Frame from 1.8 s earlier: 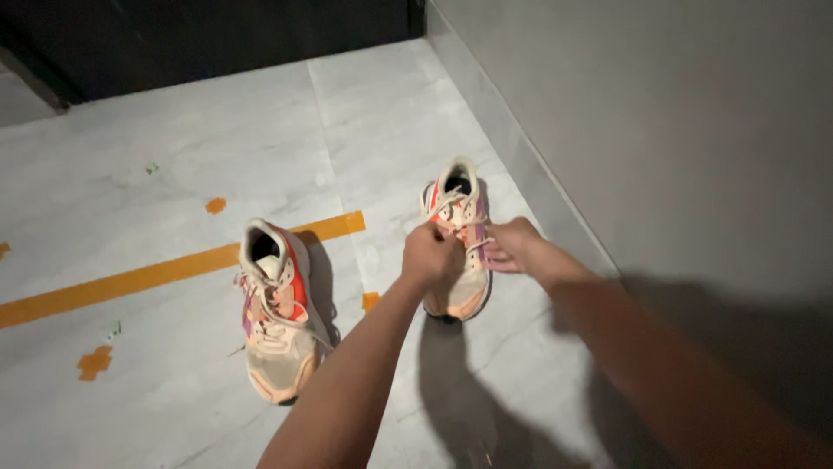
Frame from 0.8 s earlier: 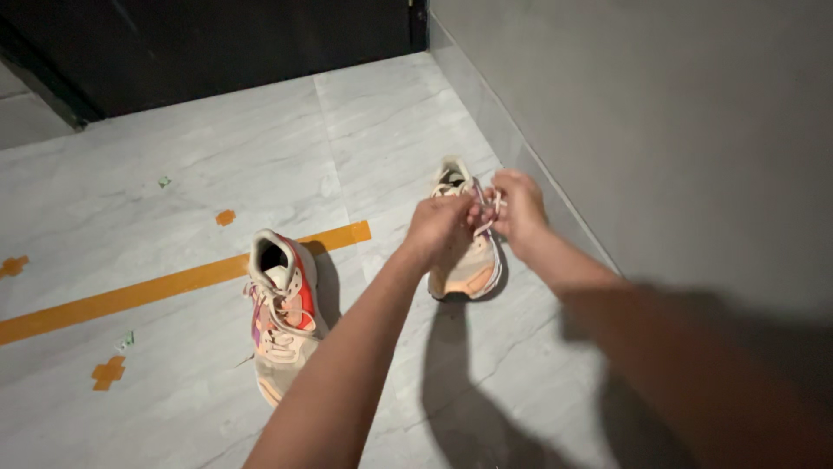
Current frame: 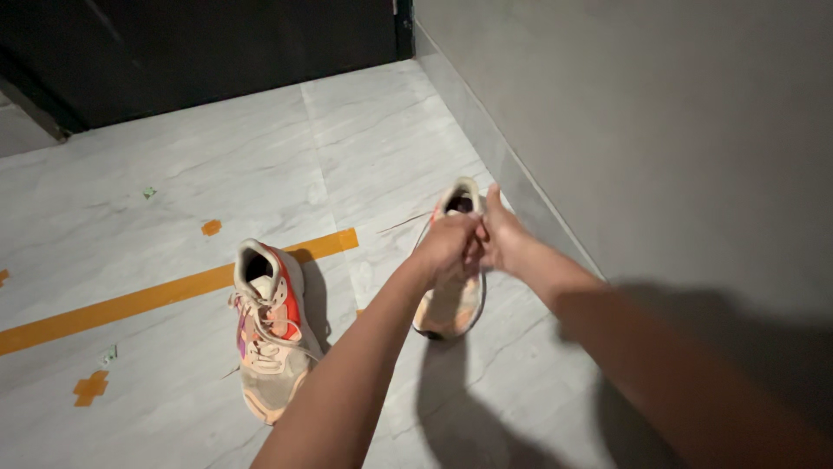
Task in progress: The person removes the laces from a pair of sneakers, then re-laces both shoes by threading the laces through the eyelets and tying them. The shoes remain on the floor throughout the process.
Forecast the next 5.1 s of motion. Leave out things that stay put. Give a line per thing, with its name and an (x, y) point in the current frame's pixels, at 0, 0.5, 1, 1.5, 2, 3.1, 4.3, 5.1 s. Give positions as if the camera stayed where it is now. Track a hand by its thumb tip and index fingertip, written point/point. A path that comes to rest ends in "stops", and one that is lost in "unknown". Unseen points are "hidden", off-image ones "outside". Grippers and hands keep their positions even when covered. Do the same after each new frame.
cream and orange sneaker: (453, 263) (460, 261) (450, 261) (445, 262) (443, 252) (477, 253) stops
cream shoelace: (469, 241) (479, 171) (458, 220) (454, 233) (456, 242) (473, 221) (491, 138) (517, 15)
left hand: (475, 223)/(480, 236) (479, 248)/(488, 252) (466, 161)/(473, 170) (448, 279)/(446, 273) (455, 272)/(456, 269) (463, 200)/(468, 212) (491, 71)/(495, 90) outside
right hand: (495, 185)/(473, 217) (471, 93)/(458, 118) (465, 257)/(462, 260) (458, 251)/(460, 253) (465, 251)/(461, 245) (479, 193)/(470, 199) (512, 68)/(498, 78) outside

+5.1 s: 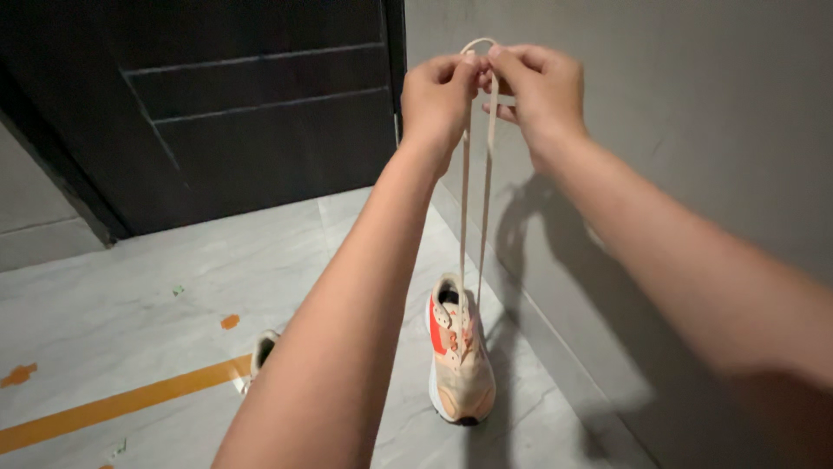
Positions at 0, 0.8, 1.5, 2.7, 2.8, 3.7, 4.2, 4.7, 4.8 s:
cream and orange sneaker: (459, 352) (459, 352) (459, 352) (459, 352) (458, 345) (460, 335) (459, 332) (455, 339) (456, 340)
cream shoelace: (479, 176) (492, 136) (499, 109) (470, 152) (461, 161) (467, 313) (458, 310) (455, 335) (455, 334)
left hand: (473, 54)/(485, 69) outside outside outside outside/(431, 0) (459, 336)/(458, 338) (486, 351)/(469, 360) (471, 349)/(456, 361) (472, 349)/(458, 361)
right hand: (498, 53)/(486, 65) outside outside (470, 271)/(454, 276) (469, 315)/(456, 322) (464, 295)/(457, 301) (448, 300)/(444, 303) (473, 357)/(471, 351) (474, 364)/(474, 354)

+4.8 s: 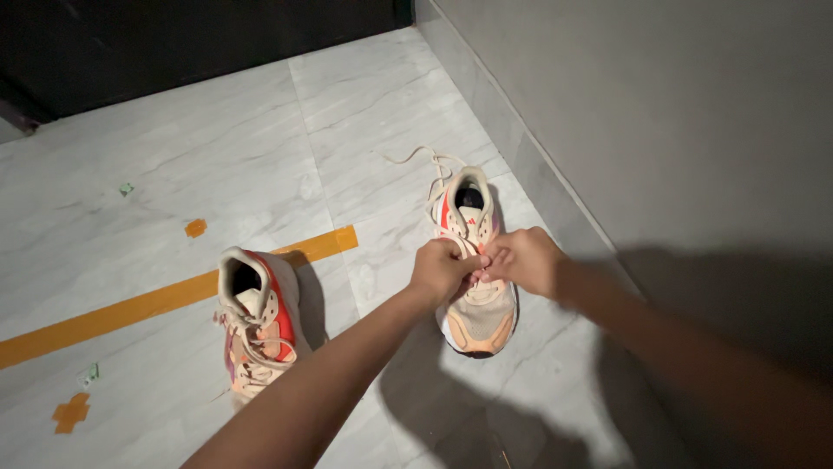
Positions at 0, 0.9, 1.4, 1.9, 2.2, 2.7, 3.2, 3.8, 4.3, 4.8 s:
cream and orange sneaker: (474, 264) (472, 273) (472, 273) (472, 273) (472, 273) (469, 272) (471, 268) (443, 267) (429, 305) (417, 288)
cream shoelace: (466, 242) (490, 223) (545, 166) (513, 219) (505, 259) (496, 291) (505, 302) (475, 247) (462, 301) (468, 256)
left hand: (486, 259)/(469, 272) (441, 215)/(442, 224) (546, 306)/(548, 320) (484, 323)/(506, 309) (467, 245)/(474, 226) (456, 283)/(454, 273) (489, 282)/(505, 238) (439, 249)/(445, 228) (410, 277)/(428, 241) (410, 248)/(410, 230)
right hand: (488, 276)/(488, 264) (498, 163)/(485, 172) outside (473, 27)/(461, 37) (438, 144)/(437, 143) (489, 272)/(485, 267) (482, 296)/(483, 291) (496, 300)/(478, 274) (422, 273)/(422, 274) (417, 294)/(416, 292)

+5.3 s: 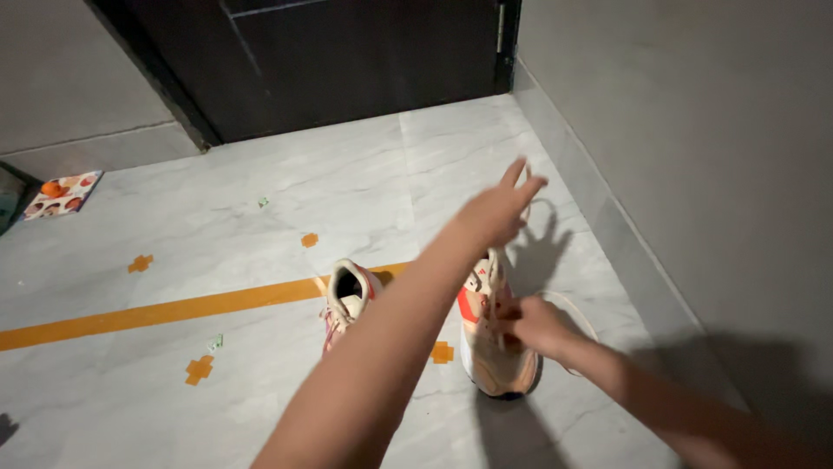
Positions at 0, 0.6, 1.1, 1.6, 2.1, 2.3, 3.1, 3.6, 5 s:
cream and orange sneaker: (495, 320) (491, 310) (488, 321) (484, 321) (487, 315) (485, 316) (492, 304) (493, 301) (497, 311)
cream shoelace: (501, 289) (491, 300) (483, 322) (479, 323) (481, 317) (481, 315) (491, 290) (506, 297) (511, 319)
left hand: (516, 225)/(537, 184) (481, 330)/(484, 332) (467, 342)/(467, 351) (456, 329)/(455, 338) (469, 326)/(464, 332) (467, 327)/(463, 328) (478, 322)/(491, 292) (476, 322)/(493, 303) (497, 263)/(491, 269)
right hand: (497, 328)/(497, 324) (492, 324)/(487, 328) (483, 329)/(484, 329) (481, 324)/(479, 327) (481, 325)/(477, 329) (485, 321)/(478, 325) (503, 304)/(493, 297) (504, 285)/(505, 282) (507, 290)/(512, 288)

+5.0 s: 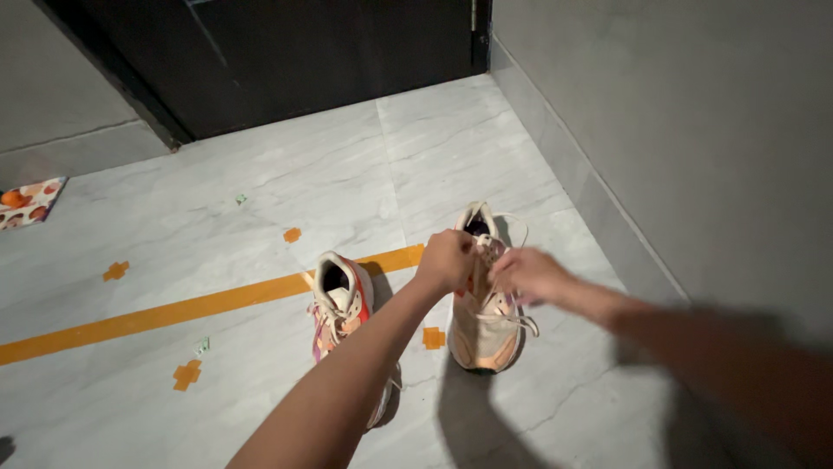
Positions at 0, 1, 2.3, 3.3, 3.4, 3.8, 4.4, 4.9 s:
cream and orange sneaker: (483, 293) (487, 276) (455, 288) (456, 287) (456, 286) (455, 289) (452, 289) (455, 295)
cream shoelace: (498, 300) (496, 235) (472, 270) stops
left hand: (482, 244)/(476, 252) (460, 297)/(464, 294) (440, 302)/(451, 292) (455, 295)/(450, 287) (454, 293)/(448, 288) (452, 296)/(447, 293) (449, 295)/(448, 291) (453, 303)/(449, 287)
right hand: (493, 271)/(498, 269) (521, 153)/(519, 157) (468, 302)/(462, 298) (464, 301)/(466, 293) (469, 293)/(466, 287) (474, 299)/(468, 294) (456, 309)/(465, 307) (458, 301)/(459, 294)

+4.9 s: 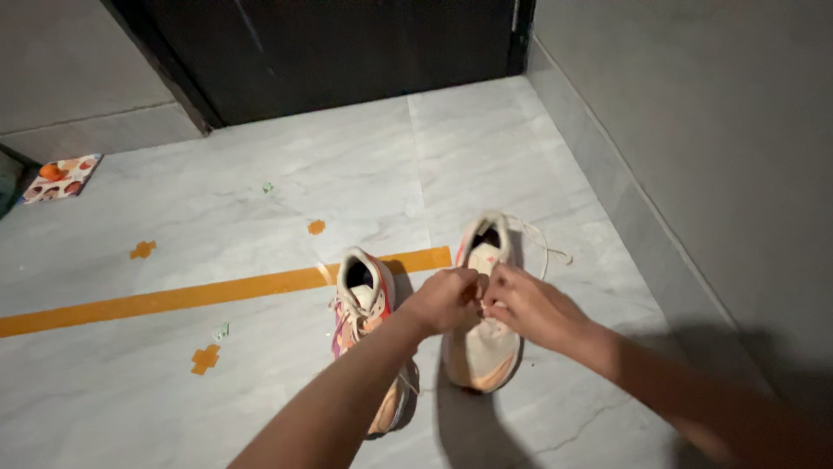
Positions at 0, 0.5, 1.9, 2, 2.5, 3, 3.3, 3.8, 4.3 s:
cream and orange sneaker: (483, 304) (488, 303) (490, 299) (490, 298) (492, 296) (496, 294) (495, 294) (496, 298) (504, 300)
cream shoelace: (501, 280) (493, 297) (486, 305) (487, 306) (485, 302) (491, 305) (493, 301) (508, 240) (514, 194)
left hand: (480, 312)/(476, 295) (462, 296)/(448, 296) (469, 311)/(469, 323) (468, 313)/(468, 324) (474, 309)/(466, 311) (491, 321)/(474, 314) (493, 337)/(476, 312) (513, 257)/(505, 269) (528, 83)/(538, 93)
right hand: (487, 310)/(488, 303) (489, 292)/(487, 294) (486, 315)/(480, 307) (488, 315)/(483, 307) (490, 310)/(484, 301) (496, 306)/(493, 302) (497, 303)/(493, 300) (520, 208)/(517, 209) (511, 240)/(495, 249)

